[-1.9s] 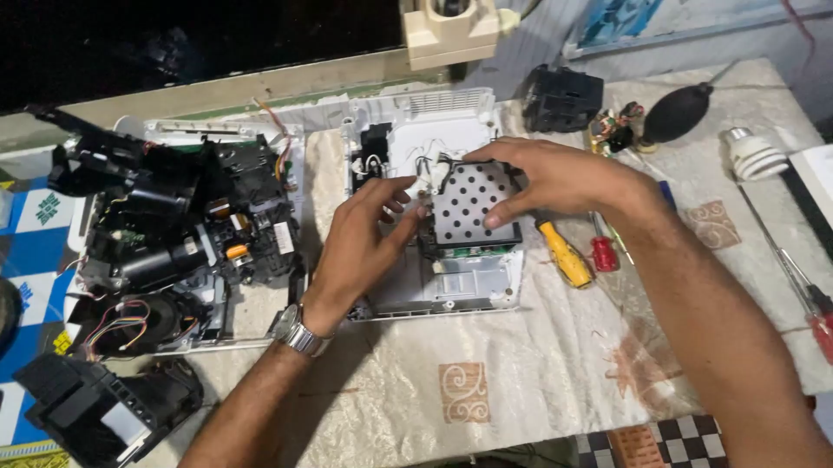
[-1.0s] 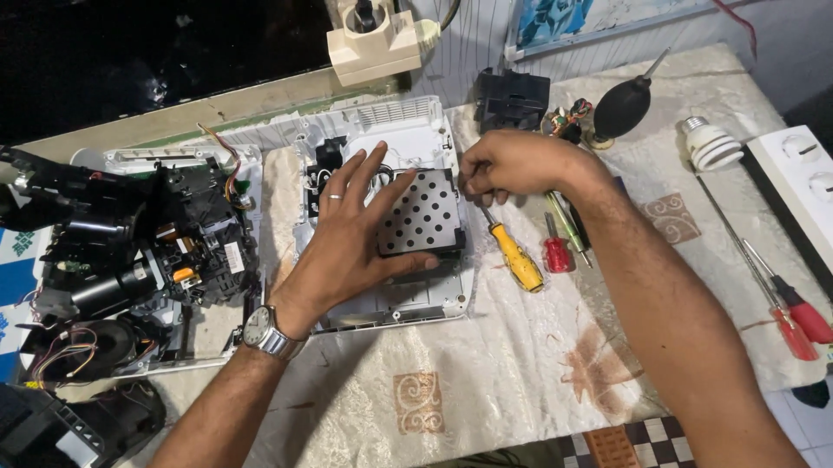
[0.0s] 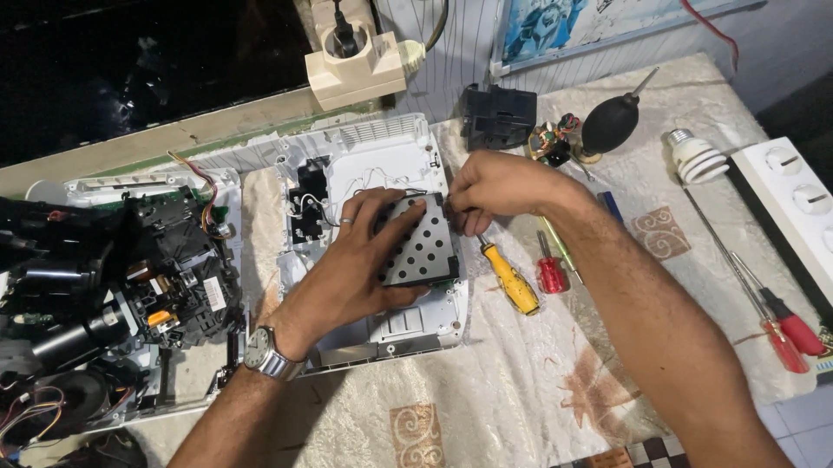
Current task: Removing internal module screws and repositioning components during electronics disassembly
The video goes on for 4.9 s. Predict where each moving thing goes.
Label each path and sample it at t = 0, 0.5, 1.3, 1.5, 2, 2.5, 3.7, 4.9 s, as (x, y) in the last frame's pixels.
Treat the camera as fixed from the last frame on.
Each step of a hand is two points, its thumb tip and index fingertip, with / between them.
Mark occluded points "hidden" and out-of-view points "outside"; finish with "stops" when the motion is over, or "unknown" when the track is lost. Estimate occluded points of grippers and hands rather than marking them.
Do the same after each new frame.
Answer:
left hand: (426, 294)/(425, 201) (426, 295)/(423, 200) (428, 292)/(424, 202) (425, 293)/(424, 203) (427, 297)/(426, 205) (424, 298)/(425, 205) (425, 310)/(414, 215) (414, 308)/(398, 201)
right hand: (452, 205)/(453, 219) (453, 209)/(456, 216) (456, 198)/(458, 207) (470, 230)/(466, 237) (469, 259)/(462, 257) (474, 222)/(465, 223) (424, 273)/(431, 215) (456, 203)/(462, 217)

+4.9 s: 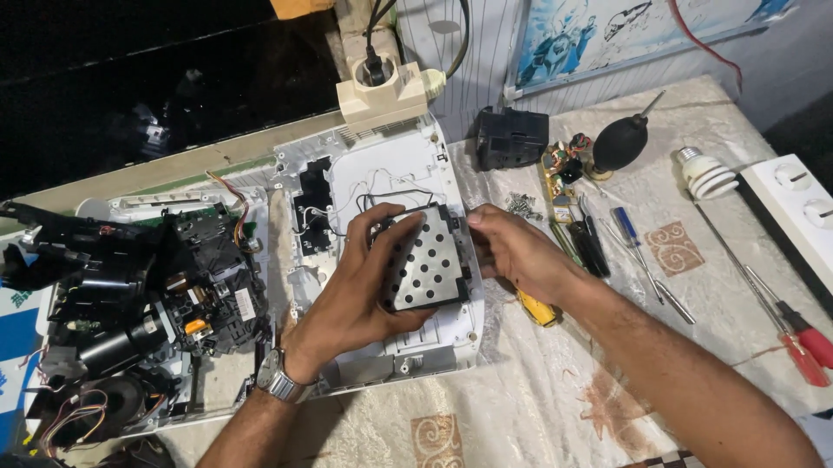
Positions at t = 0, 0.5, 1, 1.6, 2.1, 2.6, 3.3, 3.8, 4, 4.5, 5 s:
perforated metal power supply module: (424, 260) (424, 262) (426, 263) (423, 264) (411, 278) (389, 298) (366, 281) (350, 274) (355, 270) stops
white plastic projector casing: (383, 255) (384, 255) (386, 256) (386, 257) (407, 256) (403, 267) (402, 243) (379, 245) (375, 249) (379, 241) (379, 234)
left hand: (433, 319)/(418, 217) (432, 321)/(420, 218) (433, 322)/(424, 223) (437, 322)/(424, 221) (407, 333)/(368, 215) (302, 378)/(260, 328) (301, 318)/(274, 278) (267, 286)/(263, 257) (274, 290)/(268, 259) (304, 301)/(279, 259) (352, 329)/(315, 262)
right hand: (472, 219)/(478, 232) (467, 231)/(469, 233) (472, 220)/(467, 228) (465, 230)/(460, 211) (475, 236)/(485, 220) (471, 275)/(471, 272) (426, 291)/(446, 288) (406, 292)/(407, 302) (424, 290)/(414, 313) (430, 304)/(433, 329) (422, 303)/(425, 292)

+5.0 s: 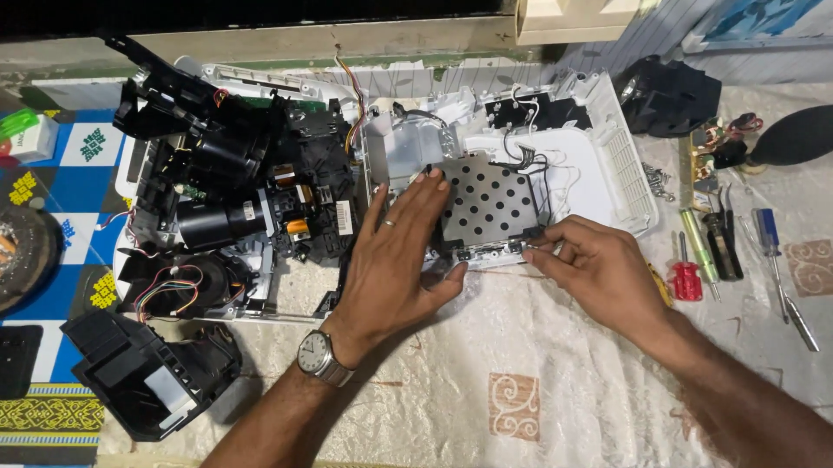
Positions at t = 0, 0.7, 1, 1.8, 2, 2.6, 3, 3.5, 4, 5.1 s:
left hand: (466, 268)/(449, 185) (480, 249)/(455, 185) (488, 254)/(456, 181) (499, 255)/(464, 184) (502, 260)/(473, 188) (503, 268)/(478, 199) (489, 280)/(482, 237) (494, 284)/(495, 250) (493, 294)/(495, 257) (533, 329)/(544, 309)
right hand: (535, 258)/(538, 248) (529, 260)/(531, 248) (531, 259)/(535, 255) (534, 265)/(537, 254) (552, 259)/(548, 250) (706, 187)/(710, 191) (666, 194)/(662, 187) (659, 197)/(659, 196) (661, 191)/(656, 188) (559, 331)/(564, 312)

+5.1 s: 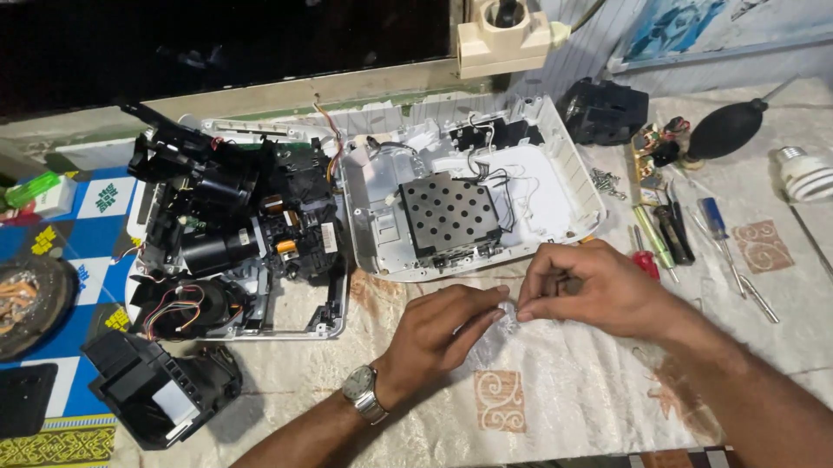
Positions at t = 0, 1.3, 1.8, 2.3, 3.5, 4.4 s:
yellow-handled screwdriver: (590, 241) (609, 272) (677, 231) (757, 173) (615, 253) (585, 243)
left hand: (498, 318)/(505, 298) (477, 303)/(482, 286) (472, 303)/(473, 291) (466, 296)/(467, 291) (481, 303)/(468, 300) (475, 292)/(466, 296)
right hand: (525, 320)/(528, 302) (589, 265)/(624, 275) (676, 240)/(686, 225) (813, 175)/(753, 152) (617, 258)/(657, 218) (561, 274)/(581, 206)

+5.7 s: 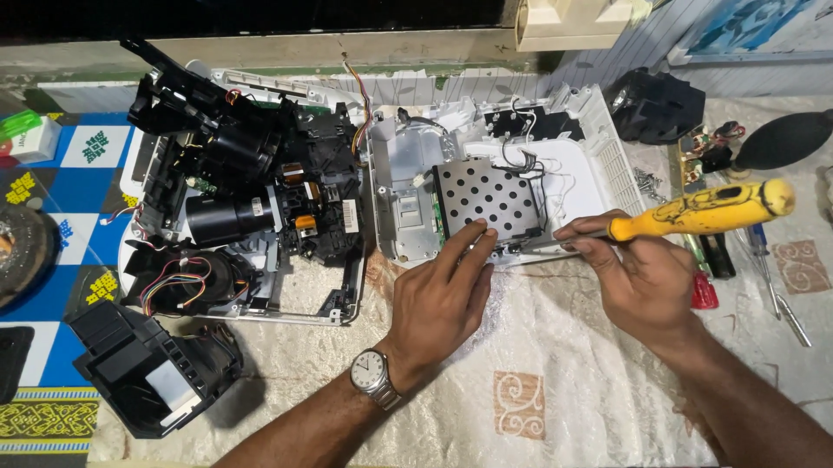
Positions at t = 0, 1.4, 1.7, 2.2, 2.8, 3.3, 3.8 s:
yellow-handled screwdriver: (677, 217) (581, 161) (584, 183) (604, 182) (599, 156) outside (775, 94)
left hand: (490, 264)/(493, 236) (493, 263)/(504, 238) (578, 237)/(564, 178) (572, 219)/(599, 186) (559, 234)/(560, 225) (560, 237)/(565, 217) (564, 239)/(563, 227)
right hand: (577, 244)/(576, 236) (530, 227)/(525, 224) (526, 222)/(548, 228) (606, 212)/(561, 134) (567, 177)/(617, 131) outside (753, 86)/(803, 56)

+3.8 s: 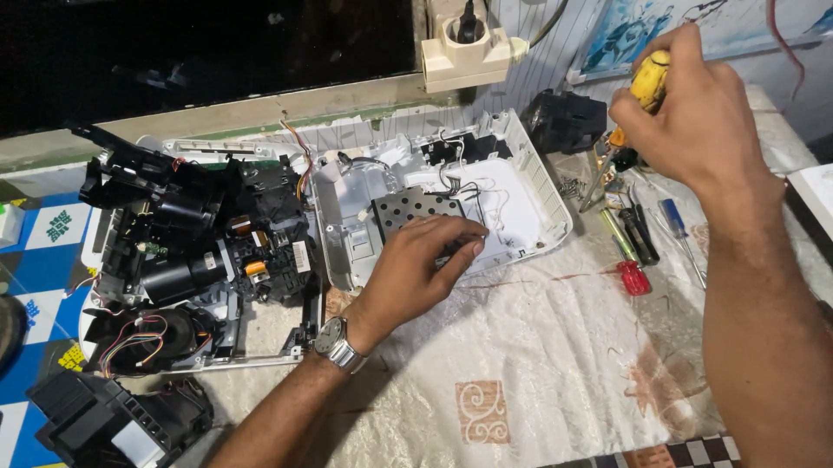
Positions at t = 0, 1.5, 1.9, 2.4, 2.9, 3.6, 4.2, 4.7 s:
yellow-handled screwdriver: (640, 99) (643, 169) (649, 168) (640, 163) (641, 155) (491, 198) (457, 207) (427, 201)
left hand: (481, 247)/(485, 236) (491, 254)/(495, 239) (487, 248)/(490, 235) (487, 250)/(488, 234) (461, 245)/(468, 252) (407, 264)/(411, 249) (408, 269)/(410, 246) (401, 271)/(413, 246)
right hand: (622, 95)/(654, 66) (658, 119)/(632, 183) (667, 117)/(641, 175) (633, 151)/(622, 160) (608, 145)/(608, 161) (457, 205)/(500, 137) (431, 222)/(448, 156) (412, 226)/(409, 146)

